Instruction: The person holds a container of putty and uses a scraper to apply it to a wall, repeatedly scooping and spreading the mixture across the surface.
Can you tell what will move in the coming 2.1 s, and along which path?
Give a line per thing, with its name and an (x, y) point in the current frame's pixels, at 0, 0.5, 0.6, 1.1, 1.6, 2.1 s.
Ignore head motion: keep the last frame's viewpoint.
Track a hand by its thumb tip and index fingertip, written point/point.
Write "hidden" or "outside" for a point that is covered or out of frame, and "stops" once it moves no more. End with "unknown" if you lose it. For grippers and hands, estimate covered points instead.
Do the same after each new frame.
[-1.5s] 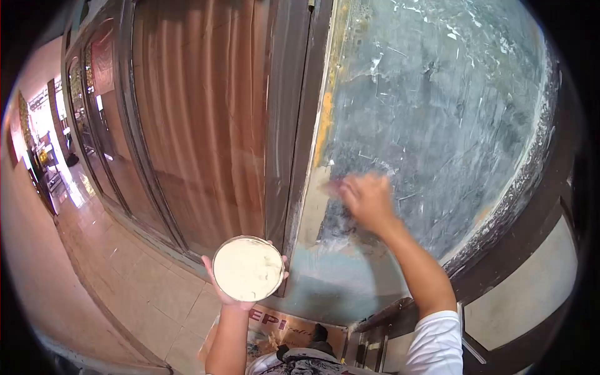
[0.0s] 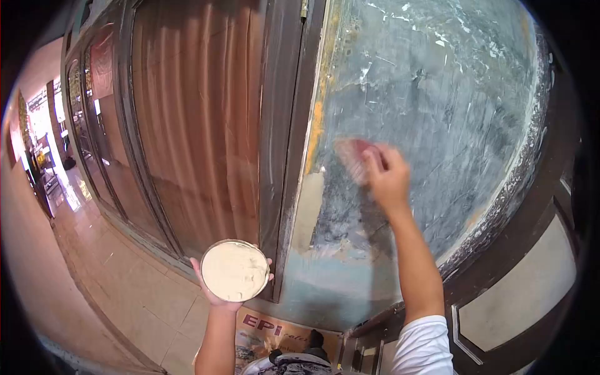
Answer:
round container of cream putty: (234, 271) (231, 272) (230, 273) (225, 275) (223, 276) (230, 276)
red plastic putty scraper: (357, 157) (349, 166) (368, 153) (368, 148) (367, 157) (373, 149)
left hand: (190, 258)/(239, 241) (185, 257)/(233, 239) (184, 260)/(234, 242) (179, 264)/(227, 246) (179, 266)/(226, 246) (187, 265)/(235, 246)
right hand: (366, 154)/(368, 149) (357, 164)/(360, 155) (377, 155)/(381, 149) (377, 150)/(381, 145) (377, 161)/(382, 156) (384, 149)/(388, 145)

